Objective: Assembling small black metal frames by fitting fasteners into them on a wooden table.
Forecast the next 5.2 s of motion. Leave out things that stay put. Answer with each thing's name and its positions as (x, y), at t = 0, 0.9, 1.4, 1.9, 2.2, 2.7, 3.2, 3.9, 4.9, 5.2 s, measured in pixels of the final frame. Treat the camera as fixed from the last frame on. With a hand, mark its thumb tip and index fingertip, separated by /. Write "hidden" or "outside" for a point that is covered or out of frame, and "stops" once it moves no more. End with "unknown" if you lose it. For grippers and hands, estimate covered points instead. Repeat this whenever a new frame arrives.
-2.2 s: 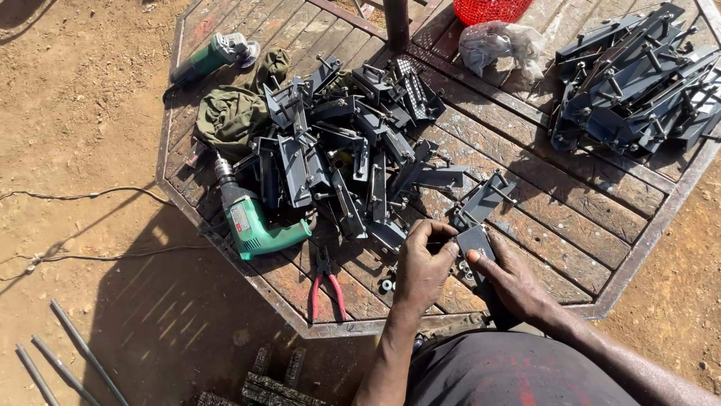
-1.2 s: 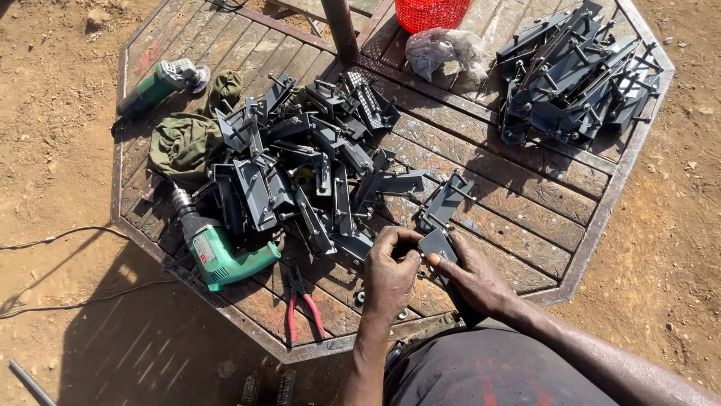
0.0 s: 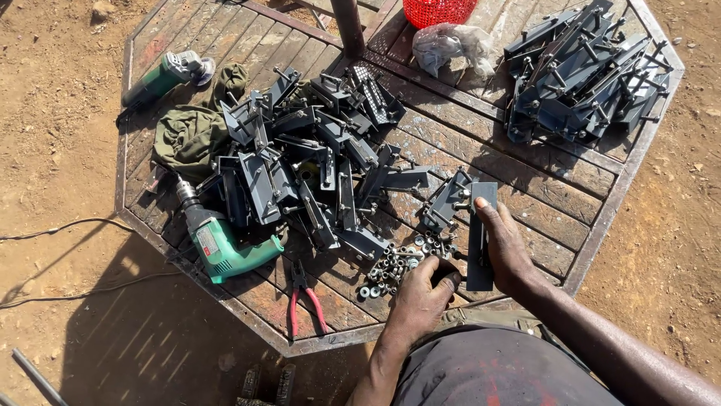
black metal bracket with bolts: (482, 236) (481, 238) (479, 242) (479, 245) (480, 243) (475, 243) (465, 239) (464, 241) (490, 235) (554, 126)
left hand: (458, 275)/(456, 275) (447, 283)/(454, 275) (448, 278)/(446, 280) (455, 277)/(450, 276) (450, 279)/(450, 274) (447, 271)/(449, 266) (435, 268)/(443, 256) (444, 259)/(451, 241) (433, 215)/(441, 203) (434, 231)/(439, 222)
right hand: (480, 198)/(472, 202) (477, 200)/(488, 205) (473, 203)/(485, 211) (474, 207)/(468, 221) (473, 205)/(466, 218) (468, 199)/(460, 212) (460, 195)/(461, 213) (463, 196)/(463, 211) (499, 185)/(496, 198) (576, 82)/(572, 100)

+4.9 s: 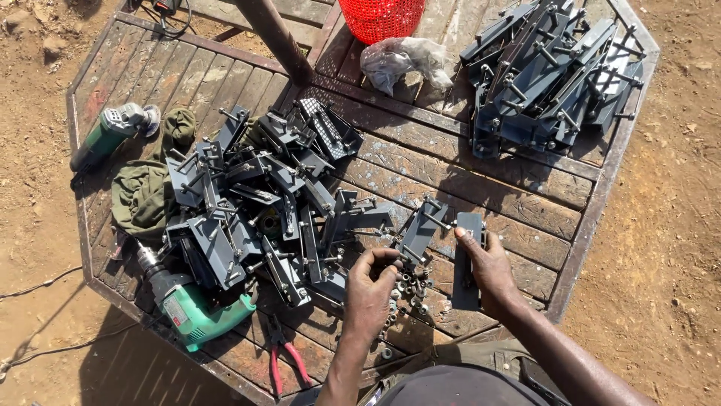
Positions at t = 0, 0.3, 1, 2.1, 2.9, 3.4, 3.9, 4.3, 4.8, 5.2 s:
black metal bracket with bolts: (467, 261) (521, 139) (483, 91) stops
black metal bracket with bolts: (421, 230) (421, 230) (421, 230) (421, 230) (421, 230) (421, 229) (439, 239) (467, 245) (464, 271) (465, 297)
left hand: (394, 270)/(401, 256) (397, 288)/(402, 278) (377, 303)/(382, 292) (353, 308)/(355, 304) (354, 299)/(356, 296) (351, 300)/(354, 296) (353, 300)/(355, 297) (353, 302)/(357, 296) (387, 265)/(390, 256) (414, 277)/(422, 265)
right hand: (461, 227)/(464, 232) (528, 111)/(531, 123) (494, 273)/(507, 255) (516, 259)/(521, 250) (429, 238)/(433, 232) (407, 226)/(427, 237) (448, 242)/(443, 240) (487, 228)/(470, 239) (476, 224)/(462, 247) (477, 238)/(453, 270)

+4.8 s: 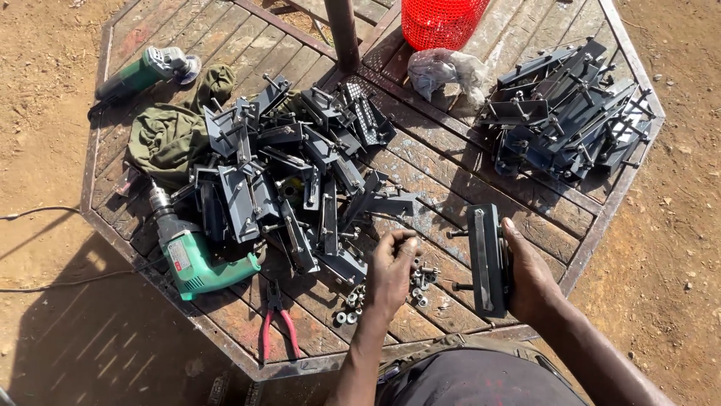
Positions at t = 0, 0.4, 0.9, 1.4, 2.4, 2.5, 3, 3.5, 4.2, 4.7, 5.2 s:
black metal bracket with bolts: (487, 261) (493, 278) (493, 282) (490, 283) (496, 284) (495, 282) (497, 283) (495, 283) (491, 282) (498, 272) (509, 268)
left hand: (415, 244)/(415, 238) (448, 252)/(458, 242) (446, 256)/(449, 244) (437, 249)/(437, 252) (448, 255)/(451, 254) (450, 262)/(451, 255) (448, 251)/(451, 249) (449, 254)/(453, 251) (448, 253)/(452, 251) (441, 261)/(447, 260) (476, 290)/(472, 281)
right hand: (506, 219)/(486, 240) (509, 229)/(479, 256) (508, 233)/(482, 255) (504, 234)/(478, 262) (507, 229)/(494, 270) (509, 230)/(494, 269) (508, 233)/(494, 270) (503, 234)/(490, 273) (505, 231)/(494, 273) (516, 226)/(502, 266) (527, 223)/(511, 255)

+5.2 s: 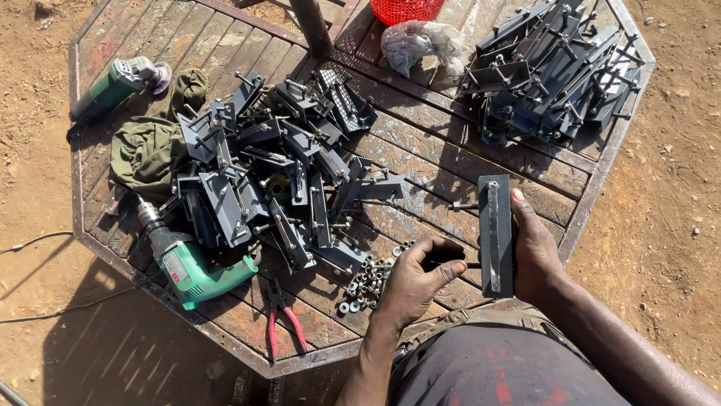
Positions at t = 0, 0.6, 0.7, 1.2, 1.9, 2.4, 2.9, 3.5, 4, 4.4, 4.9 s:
black metal bracket with bolts: (496, 236) (498, 237) (497, 238) (499, 238) (492, 239) (481, 244) (477, 244) (477, 247) (463, 266) stops
left hand: (464, 262)/(461, 253) (459, 259)/(463, 255) (454, 252)/(457, 248) (450, 249)/(459, 260) (441, 244)/(452, 250) (467, 254)/(461, 243) (467, 261)/(473, 243) (453, 242)/(457, 245) (434, 232)/(435, 228) (431, 235)/(433, 229) (433, 238)/(436, 233)
right hand: (510, 188)/(498, 223) (517, 189)/(503, 229) (518, 188)/(504, 229) (515, 189)/(503, 229) (510, 193)/(494, 231) (494, 200)/(474, 228) (466, 211)/(462, 229) (492, 206)/(459, 230) (457, 217)/(439, 262) (451, 223)/(438, 267) (456, 223)/(441, 265)

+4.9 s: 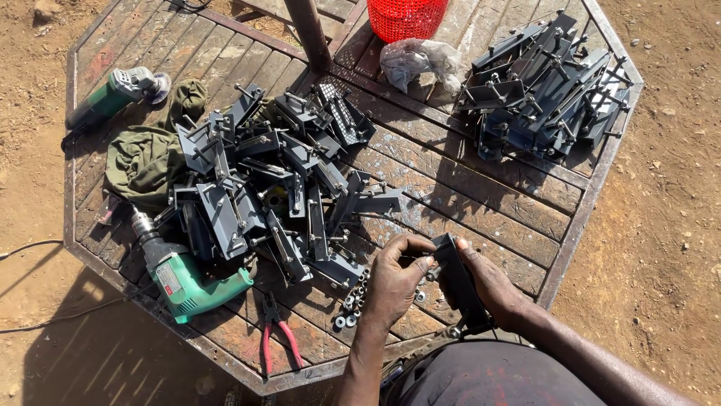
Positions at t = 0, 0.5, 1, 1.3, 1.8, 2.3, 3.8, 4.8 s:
right hand: (453, 240)/(438, 282) (450, 244)/(438, 282) (452, 238)/(433, 281) (452, 241)/(433, 278) (453, 243)/(436, 285) (450, 242)/(436, 278) (426, 281)/(436, 277) (427, 270)/(435, 275)

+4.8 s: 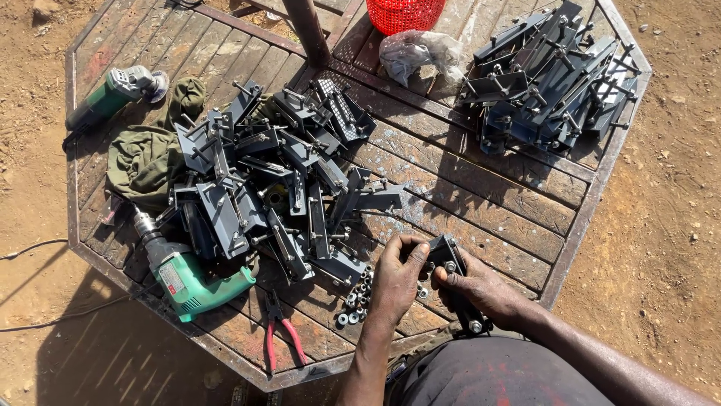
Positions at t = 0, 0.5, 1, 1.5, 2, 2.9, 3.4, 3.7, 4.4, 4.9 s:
black metal bracket with bolts: (460, 285) (459, 285) (459, 284) (460, 286) (463, 284) (481, 268) stops
left hand: (426, 246)/(424, 246) (422, 246)/(423, 247) (426, 251)/(427, 248) (431, 256)/(433, 245) (425, 249)/(427, 242) (464, 286)/(461, 281) (458, 300)/(459, 297) (461, 303)/(464, 292) (464, 300)/(463, 291) (463, 292)/(462, 289)
right hand: (428, 269)/(437, 273) (429, 268)/(437, 274) (429, 269)/(438, 274) (427, 272)/(437, 273) (435, 257)/(442, 269) (467, 230)/(465, 241) (467, 225)/(472, 240) stops

